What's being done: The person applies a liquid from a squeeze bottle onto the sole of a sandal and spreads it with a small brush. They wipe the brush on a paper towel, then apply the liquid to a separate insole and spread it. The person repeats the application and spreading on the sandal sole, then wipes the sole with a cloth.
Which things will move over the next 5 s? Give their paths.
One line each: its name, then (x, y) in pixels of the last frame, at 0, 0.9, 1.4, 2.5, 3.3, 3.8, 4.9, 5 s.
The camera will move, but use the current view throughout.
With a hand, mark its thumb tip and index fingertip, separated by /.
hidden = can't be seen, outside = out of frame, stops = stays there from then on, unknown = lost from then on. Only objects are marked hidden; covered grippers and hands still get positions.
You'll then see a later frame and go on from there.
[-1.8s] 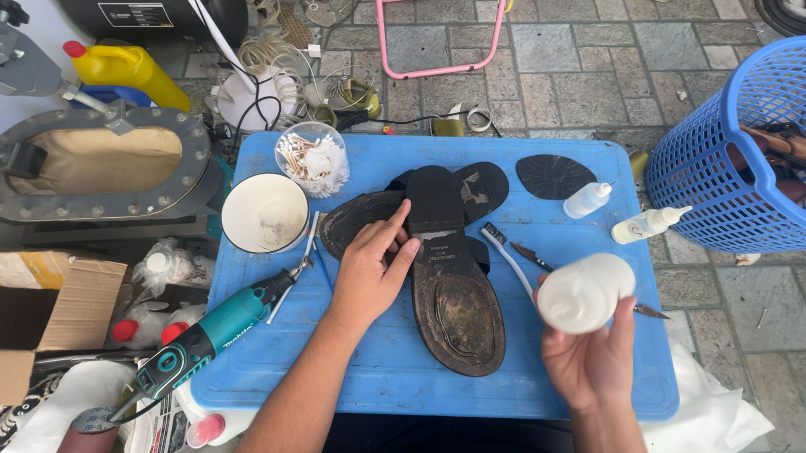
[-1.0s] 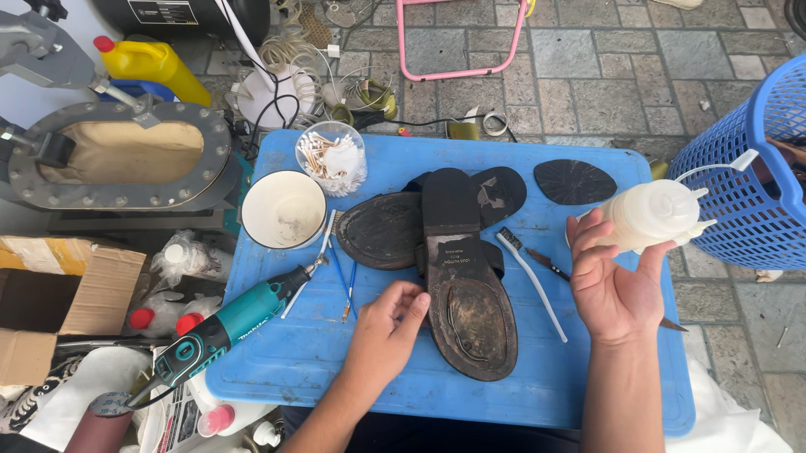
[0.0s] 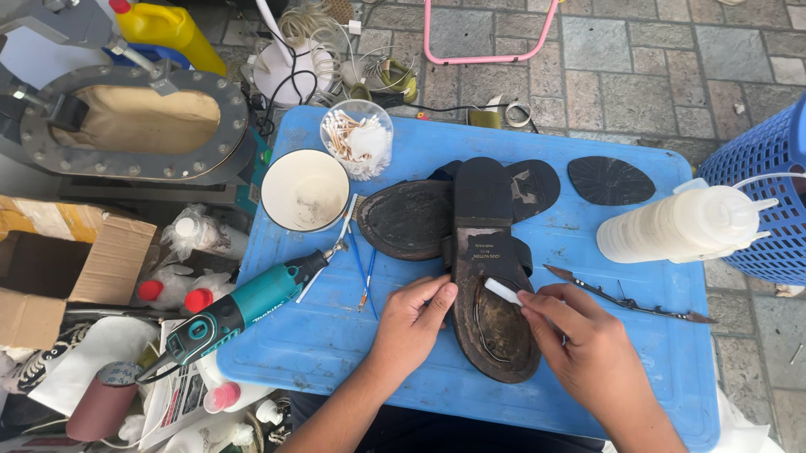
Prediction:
black sandal with worn brown sole: (490, 267) (488, 271) (484, 270) (479, 270) (477, 269) (474, 268) (451, 261) (451, 261)
white toothbrush with dark bristles: (535, 306) (515, 312) (509, 327) (500, 333) (496, 320) (494, 319) (482, 326) (477, 324)
left hand: (454, 288)/(460, 278) (450, 282)/(462, 281) (448, 276)/(458, 278) (446, 260)/(452, 265) (444, 250)/(449, 254) (442, 249)/(449, 253) (400, 301)/(394, 264) (433, 366)/(374, 293)
right hand: (524, 315)/(522, 294) (512, 328)/(505, 303) (509, 342)/(501, 318) (498, 344)/(491, 325) (499, 337)/(489, 314) (497, 333)/(487, 312) (485, 341)/(475, 320) (480, 340)/(470, 319)

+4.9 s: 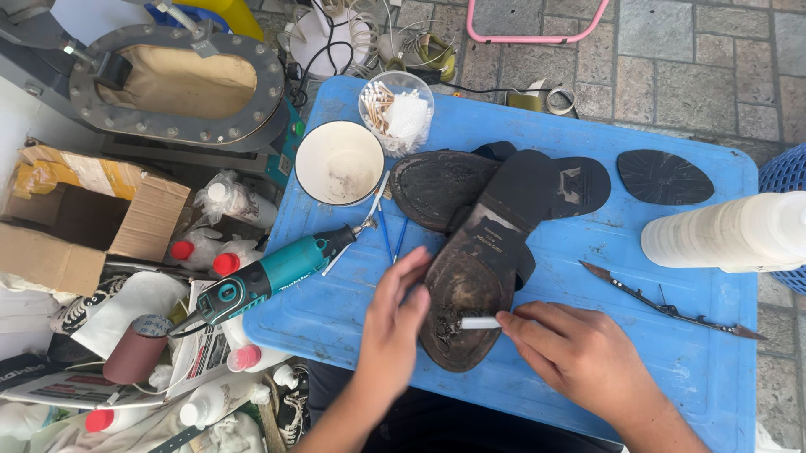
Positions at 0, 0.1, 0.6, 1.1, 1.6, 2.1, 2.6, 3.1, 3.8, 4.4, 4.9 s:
black sandal with worn brown sole: (486, 255) (486, 255) (479, 257) (468, 257) (470, 257) (473, 257) (474, 258) (476, 261) (465, 268) (477, 361) (471, 351)
white toothbrush with dark bristles: (514, 323) (510, 321) (495, 328) (464, 309) (463, 296) (459, 311) (472, 307) (454, 308) (449, 293) (468, 312) (468, 298)
left hand: (426, 290)/(421, 252) (455, 358)/(399, 280) (469, 364)/(398, 268) (455, 357)/(396, 251) (452, 358)/(397, 251) (449, 361)/(398, 249) (449, 362)/(400, 250) (446, 362)/(402, 249) (428, 350)/(400, 229) (383, 330)/(449, 260) (395, 286)/(443, 251)
right hand: (511, 339)/(503, 316) (506, 337)/(498, 315) (494, 346)/(481, 321) (468, 330)/(452, 303) (465, 314)/(452, 287) (467, 337)/(450, 312) (486, 331)/(470, 303) (461, 330)/(446, 308) (461, 319)/(438, 289) (468, 327)/(453, 304) (466, 311)/(464, 289)

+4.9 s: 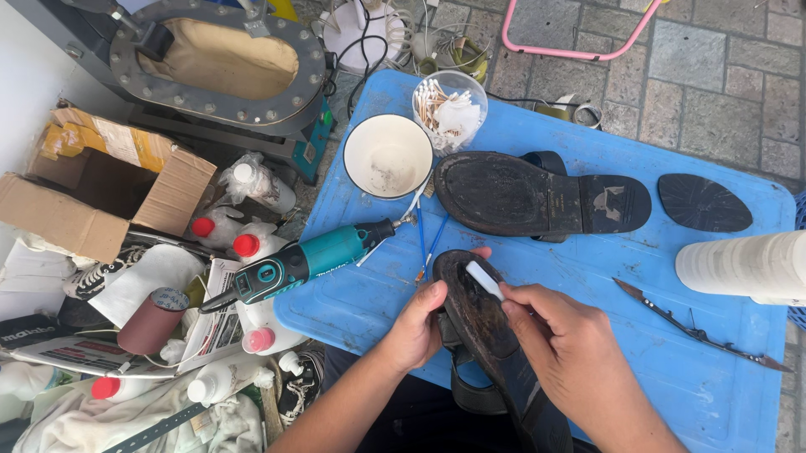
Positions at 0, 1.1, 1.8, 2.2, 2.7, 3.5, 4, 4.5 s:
black sandal with worn brown sole: (506, 355) (502, 347) (501, 345) (501, 342) (498, 338) stops
white toothbrush with dark bristles: (510, 302) (502, 295) (506, 283) (502, 287) (518, 279) (512, 281) (506, 298) (513, 314)
left hand: (438, 281)/(482, 252) (427, 265)/(471, 235) (430, 262)/(474, 235) (430, 258)/(475, 234) (437, 244)/(485, 227) (441, 234)/(482, 222) stops
right hand: (508, 315)/(506, 292) (503, 310)/(498, 286) (505, 295)/(504, 274) (498, 301)/(496, 278) (515, 293)/(509, 267) (509, 294)/(508, 271) (502, 314)/(499, 287) (511, 332)/(501, 298)

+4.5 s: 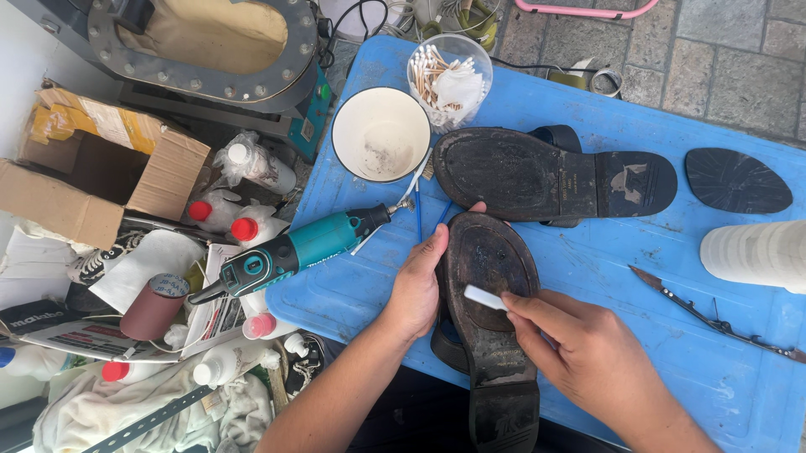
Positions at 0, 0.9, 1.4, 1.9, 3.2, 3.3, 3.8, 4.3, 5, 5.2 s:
white toothbrush with dark bristles: (516, 310) (527, 311) (529, 307) (533, 301) (545, 311) (540, 322) (544, 289) (545, 281) (539, 299) (544, 317)
right hand: (514, 329)/(503, 292) (525, 327)/(511, 299) (532, 327)/(517, 301) (537, 317)/(525, 297) (543, 322)/(538, 299) (533, 331)/(529, 311) (535, 302)/(536, 279) (538, 291)/(537, 276) (533, 311)/(527, 291) (541, 330)/(532, 313)

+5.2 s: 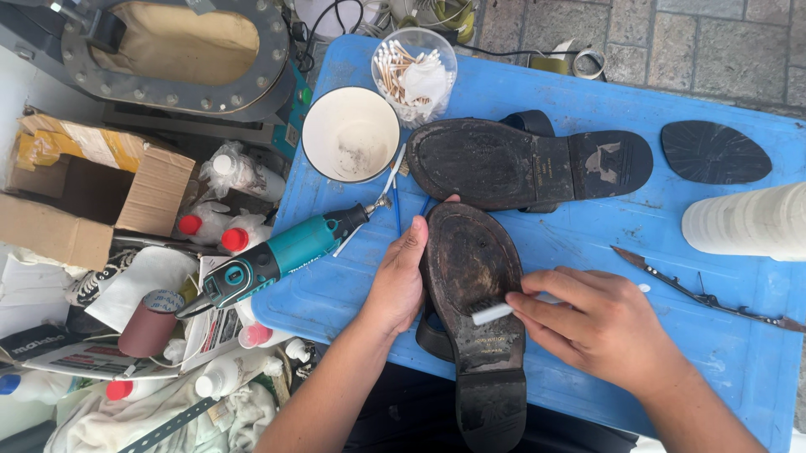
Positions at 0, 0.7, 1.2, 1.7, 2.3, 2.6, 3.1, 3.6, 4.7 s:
black sandal with worn brown sole: (481, 322) (481, 322) (480, 322) (483, 322) (489, 322) (491, 321) (496, 321) (498, 319) (496, 310)
white toothbrush with dark bristles: (524, 305) (528, 301) (517, 270) (512, 276) (557, 272) (569, 276) (550, 276) (591, 268) (608, 277)
left hand: (418, 216)/(457, 203) (419, 215)/(458, 202) (420, 214)/(459, 202) (418, 215)/(458, 201) (439, 216)/(478, 203) (455, 218)/(460, 201) (456, 242)/(456, 202) (492, 280)/(468, 190) (531, 353)/(463, 238)
right hand: (523, 318)/(512, 302) (527, 311)/(520, 301) (508, 279)/(507, 258) (510, 290)/(504, 271) (559, 283)/(561, 259) (561, 288)/(571, 265) (546, 288)/(545, 269) (542, 289)/(557, 269) (551, 295)/(587, 291)

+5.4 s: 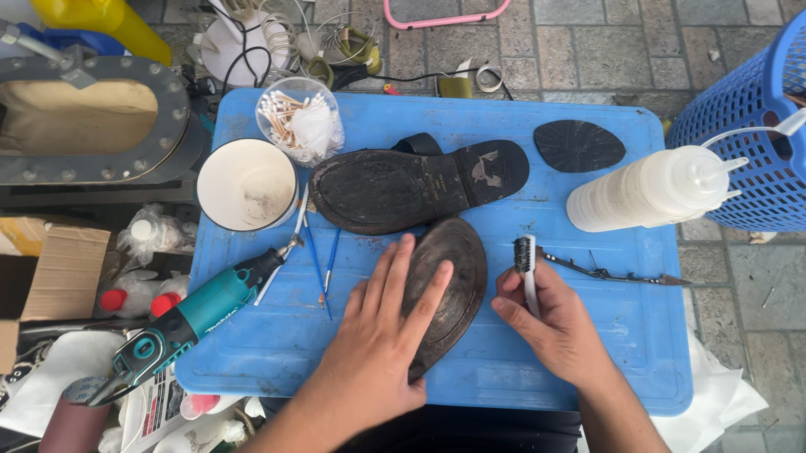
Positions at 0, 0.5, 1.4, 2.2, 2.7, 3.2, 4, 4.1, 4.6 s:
black sandal with worn brown sole: (431, 308) (423, 307) (400, 305) stops
white toothbrush with dark bristles: (530, 284) (512, 303) (472, 267) (515, 294) (518, 312) (513, 312) (518, 299) (520, 297) (509, 279)
white paper towel: (314, 125) (314, 125) (331, 115) (497, 282) (507, 305) (501, 300) (470, 299) (472, 284) (492, 308)
left hand: (420, 378)/(442, 262) (447, 351)/(401, 253) (347, 133)/(327, 128) (496, 284)/(494, 253) (506, 284)/(508, 268) (498, 276)/(500, 265) (447, 243)/(448, 231) (450, 241)/(451, 224) (503, 271)/(488, 247)
right hand: (498, 304)/(508, 294) (512, 315)/(502, 281) (476, 271)/(469, 253) (515, 321)/(518, 293) (508, 334)/(511, 316) (506, 332)/(511, 314) (525, 314)/(519, 301) (528, 312)/(524, 300) (508, 298)/(508, 280)

